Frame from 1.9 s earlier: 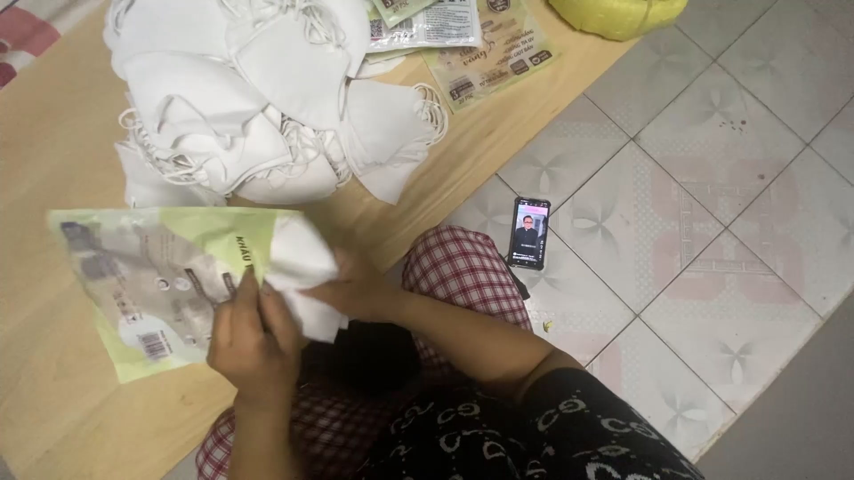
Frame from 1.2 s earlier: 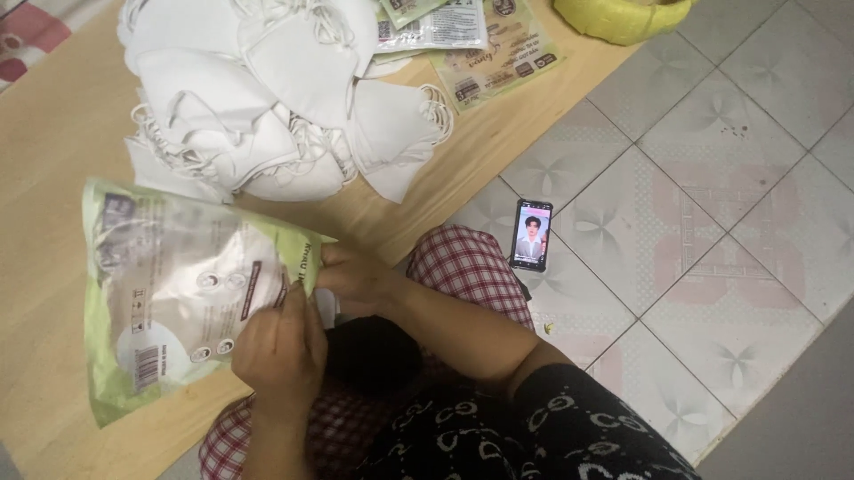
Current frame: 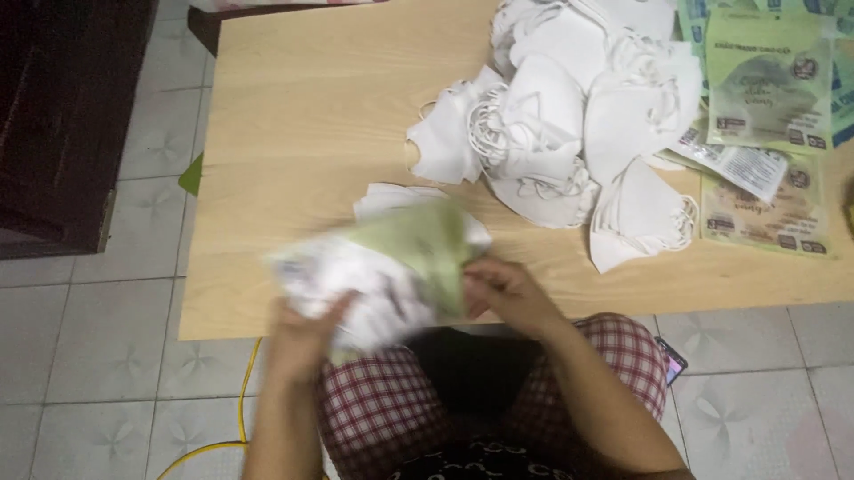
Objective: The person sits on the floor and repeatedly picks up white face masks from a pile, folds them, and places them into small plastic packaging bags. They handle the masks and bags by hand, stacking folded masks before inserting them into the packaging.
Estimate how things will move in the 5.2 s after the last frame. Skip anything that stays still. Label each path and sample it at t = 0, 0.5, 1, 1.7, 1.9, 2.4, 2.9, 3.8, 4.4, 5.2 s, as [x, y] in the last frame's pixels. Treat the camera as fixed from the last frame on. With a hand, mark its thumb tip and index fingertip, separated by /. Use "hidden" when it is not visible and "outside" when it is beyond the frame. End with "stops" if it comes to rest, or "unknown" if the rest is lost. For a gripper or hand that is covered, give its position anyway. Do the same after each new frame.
green and clear mask pouch: [380, 273] [270, 169] [277, 180] stops
stack of white face masks: [398, 207] [398, 207] [427, 248] [628, 227] [600, 223] [604, 200] stops
stack of white face masks: hidden hidden hidden hidden hidden [556, 225] [494, 257] [493, 257] [507, 275] [497, 260]
left hand: [363, 291]/[316, 296] [313, 230]/[299, 199] [430, 211]/[382, 191] [591, 221]/[586, 163] [535, 226]/[525, 192] [494, 241]/[482, 218] [470, 229]/[480, 225] [465, 233]/[474, 225] [484, 254]/[494, 241] [473, 243]/[481, 234]
right hand: [469, 284]/[456, 270] [502, 271]/[500, 252] [426, 268]/[450, 212] [603, 231]/[641, 202] [599, 237]/[640, 204] [587, 241]/[602, 238] [575, 242]/[583, 209] [534, 261]/[544, 236] [511, 265]/[517, 248] [585, 237]/[589, 217]

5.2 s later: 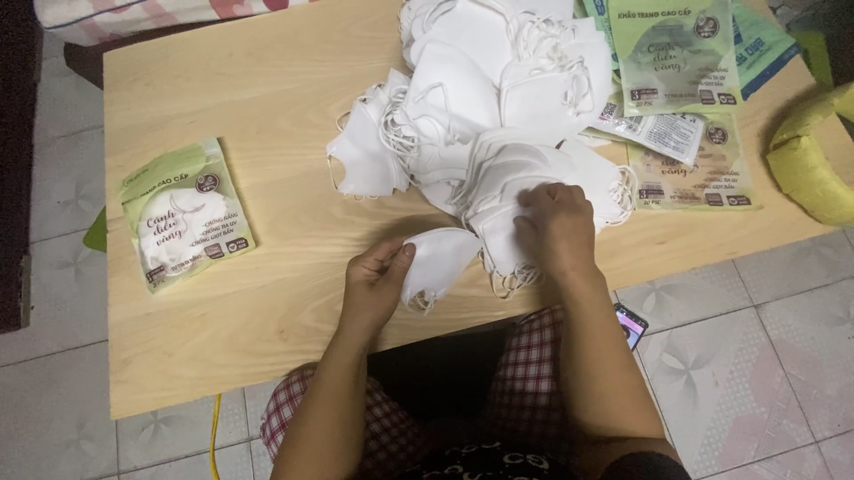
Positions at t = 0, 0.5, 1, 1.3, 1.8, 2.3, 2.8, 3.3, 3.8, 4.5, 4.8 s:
stack of white face masks: [435, 263] [412, 244] [441, 266] [421, 253] [446, 276] [425, 262] [418, 257] [443, 274] [452, 280] [422, 259] [430, 267]
left hand: [406, 250]/[414, 239] [388, 240]/[394, 227] [404, 249]/[412, 237] [401, 247]/[410, 234] [419, 259]/[423, 244] [403, 249]/[407, 236] [395, 247]/[401, 235] [406, 253]/[412, 240] [433, 265]/[428, 242] [386, 244]/[390, 234] [394, 245]/[402, 238]
right hand: [523, 221]/[523, 201] [519, 218]/[527, 204] [470, 256]/[468, 245] [475, 267]/[472, 256] [455, 257]/[456, 248] [517, 228]/[510, 204] [515, 219]/[519, 214] [475, 260]/[475, 251] [461, 253]/[463, 247] [489, 265]/[489, 253] [456, 262]/[466, 250]

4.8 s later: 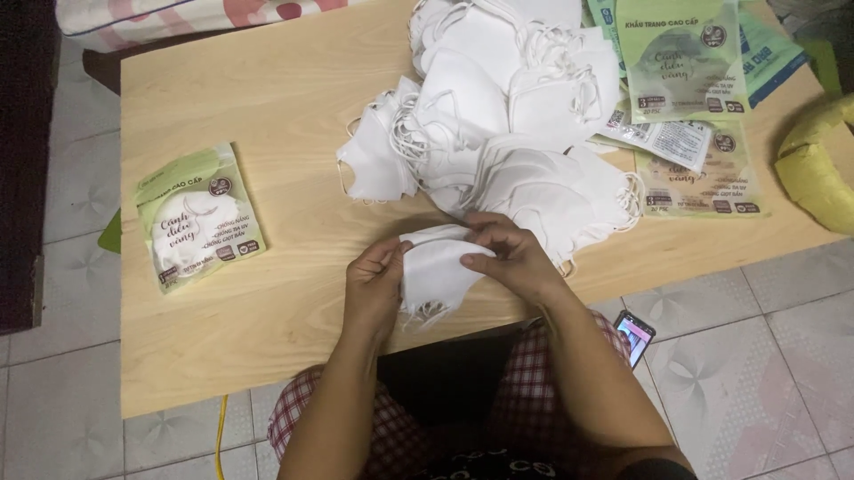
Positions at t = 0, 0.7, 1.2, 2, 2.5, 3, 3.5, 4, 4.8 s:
stack of white face masks: [438, 268] [445, 265] [432, 256] [434, 263] [427, 252] [446, 271] [442, 266] [437, 264] [418, 253]
left hand: [402, 245]/[410, 239] [417, 257]/[416, 224] [413, 252]/[425, 245] [420, 253]/[422, 244] [401, 250]/[397, 218] [431, 259]/[433, 249] [416, 254]/[419, 245] [413, 254]/[422, 240] [406, 245]/[407, 235]
right hand: [463, 263]/[473, 251] [523, 209]/[526, 196] [555, 205]/[557, 200] [495, 233]/[499, 225] [513, 242]/[520, 226] [475, 274]/[472, 262] [529, 226]/[539, 197] [558, 224]/[576, 196] [555, 217]/[559, 214]

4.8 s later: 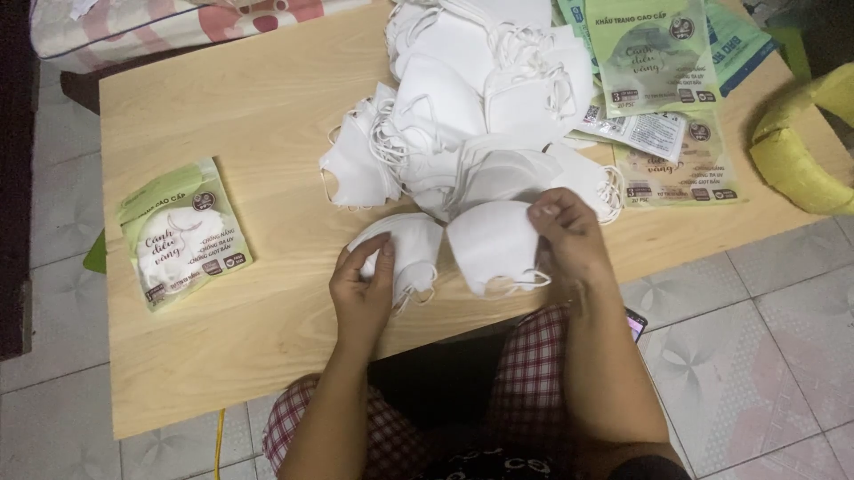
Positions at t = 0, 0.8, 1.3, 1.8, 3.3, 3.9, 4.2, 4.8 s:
stack of white face masks: [402, 255] [419, 266] [407, 257] [429, 268] [429, 257] [424, 282] [418, 258] [430, 262]
left hand: [389, 247]/[390, 237] [396, 253]/[401, 244] [382, 250]/[390, 237] [413, 259]/[405, 241] [402, 246]/[390, 226] [393, 231]/[397, 239] [358, 225]/[379, 239] [393, 230]/[396, 206]
right hand: [536, 210]/[540, 207] [542, 216]/[560, 186] [546, 204]/[553, 198] [466, 246]/[470, 234] [462, 222]/[466, 212] [451, 272]/[454, 255] [460, 281]/[447, 229] [442, 268]/[446, 252]

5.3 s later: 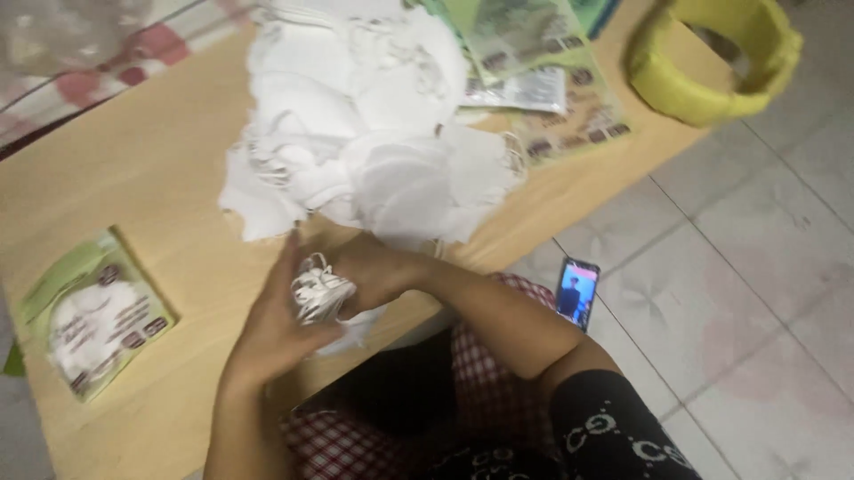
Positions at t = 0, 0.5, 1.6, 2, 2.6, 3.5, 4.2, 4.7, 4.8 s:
stack of white face masks: [327, 299] [300, 291] [265, 287] [269, 294] stops
left hand: [336, 336]/[296, 234] [278, 276]/[277, 261] [219, 271]/[245, 259] [224, 275]/[249, 261] [234, 278]/[255, 262] stops
right hand: [356, 316]/[305, 272] [293, 278]/[278, 238] [299, 286]/[285, 257] [302, 271]/[290, 254] [288, 262]/[272, 224] [300, 282]/[283, 231] [306, 290]/[290, 249] [319, 286]/[303, 251] [319, 288]/[305, 249]

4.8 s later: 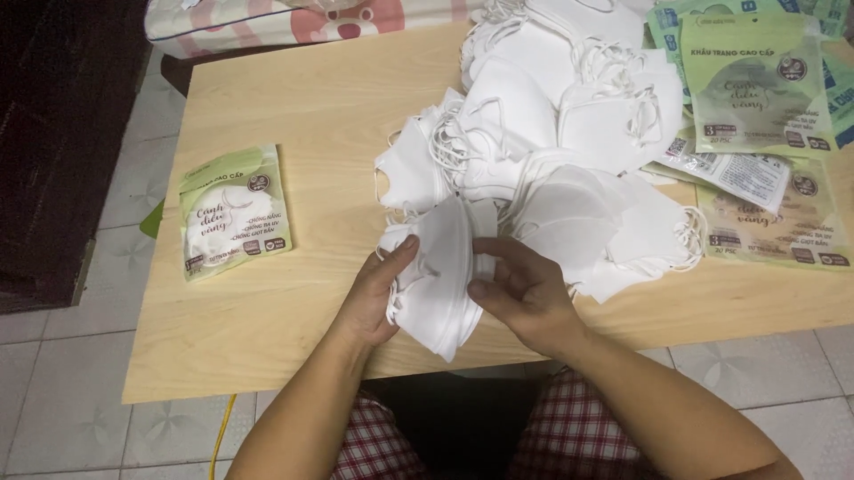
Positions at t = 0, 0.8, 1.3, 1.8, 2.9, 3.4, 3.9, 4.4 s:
stack of white face masks: [438, 277] [437, 275] [439, 276] [437, 277] [437, 278] [439, 267] [419, 242] [402, 238]
left hand: [409, 245]/[428, 242] [410, 241]/[428, 240] [410, 246]/[428, 244] [413, 246]/[427, 244] [412, 245]/[426, 240] [434, 267]/[423, 235] [414, 251]/[393, 222] [393, 244]/[378, 219]
right hand: [485, 290]/[481, 247] [467, 292]/[471, 230] [485, 280]/[476, 246] [489, 268]/[475, 239] [492, 269]/[479, 240] [476, 272]/[485, 222] [693, 173]/[684, 155] [753, 195]/[754, 143]

